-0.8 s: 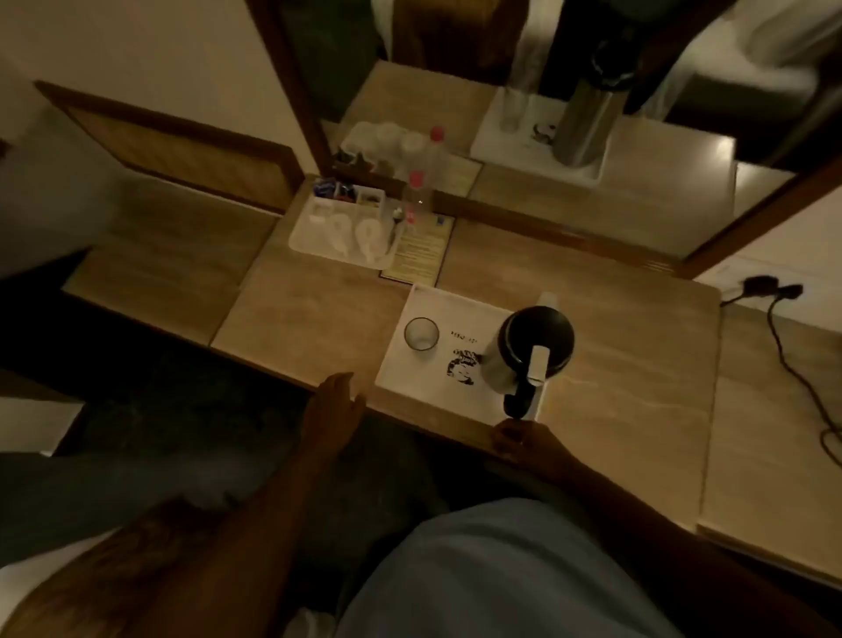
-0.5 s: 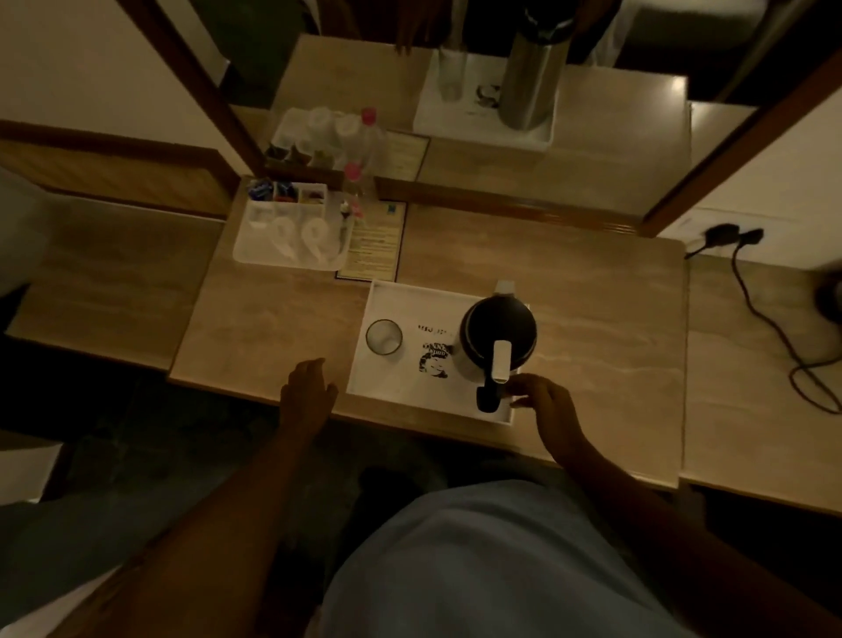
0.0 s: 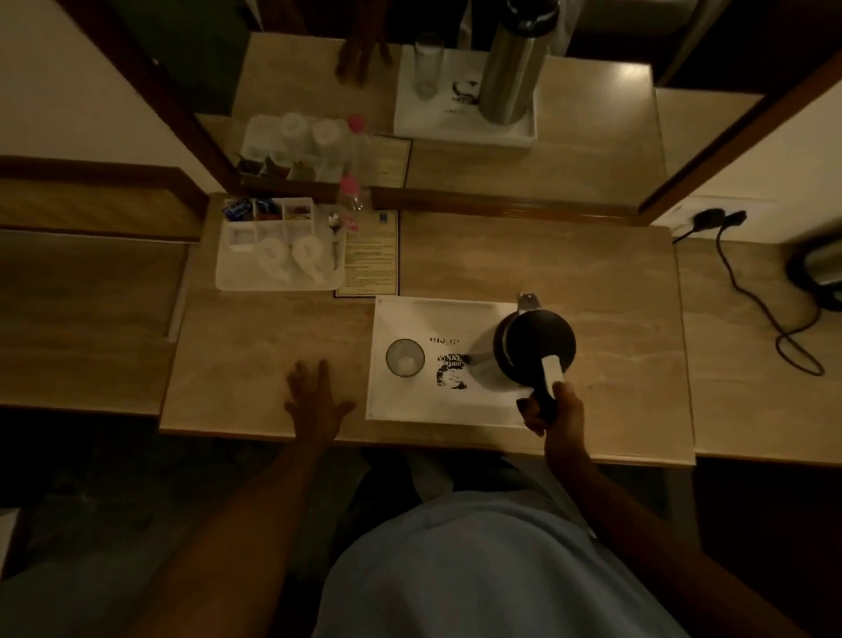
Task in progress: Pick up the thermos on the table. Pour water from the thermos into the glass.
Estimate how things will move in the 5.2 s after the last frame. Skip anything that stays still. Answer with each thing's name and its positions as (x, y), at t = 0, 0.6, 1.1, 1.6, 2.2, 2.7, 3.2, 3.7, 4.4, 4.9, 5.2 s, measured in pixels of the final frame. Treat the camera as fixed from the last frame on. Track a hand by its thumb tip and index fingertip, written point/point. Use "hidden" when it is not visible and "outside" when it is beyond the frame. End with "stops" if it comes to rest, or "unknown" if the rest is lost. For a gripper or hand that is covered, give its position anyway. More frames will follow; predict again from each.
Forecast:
steel thermos with black lid: (525, 353) (488, 368) (468, 380) (473, 377) (485, 374) (487, 375) (493, 368) (492, 364) stops
right hand: (551, 383)/(534, 404) (529, 372)/(537, 411) (470, 353)/(488, 391) (461, 347)/(480, 377) (453, 340)/(476, 373) (451, 340)/(480, 372) (450, 335)/(482, 368) (447, 334)/(483, 364) (446, 334)/(480, 365) stops

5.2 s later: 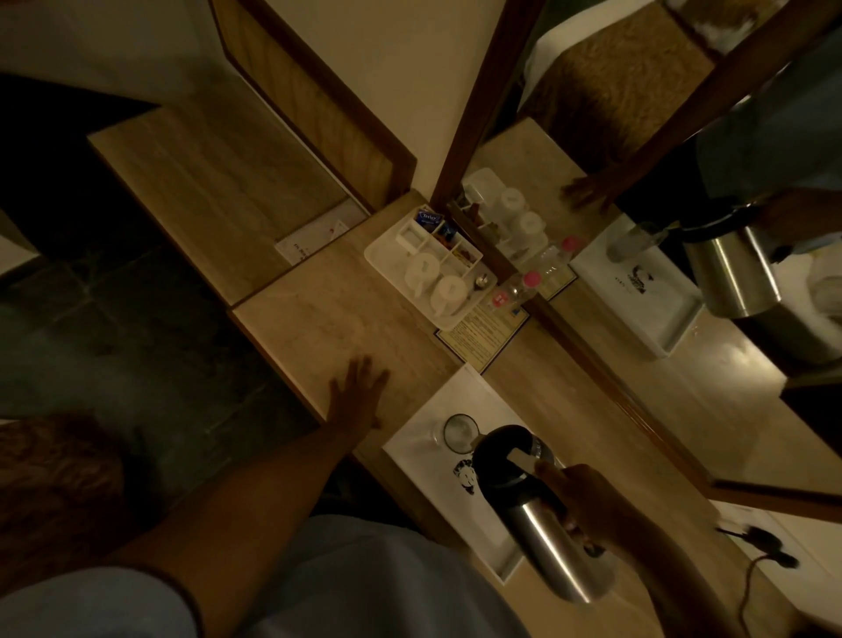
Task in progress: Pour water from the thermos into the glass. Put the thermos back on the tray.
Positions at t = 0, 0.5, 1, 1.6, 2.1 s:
steel thermos with black lid: (539, 512) (537, 508) (526, 504) (539, 487) (559, 504)
right hand: (540, 462)/(547, 512) (529, 453)/(545, 512) (538, 467)/(543, 519) (550, 546)/(568, 553) (564, 560)/(555, 570)

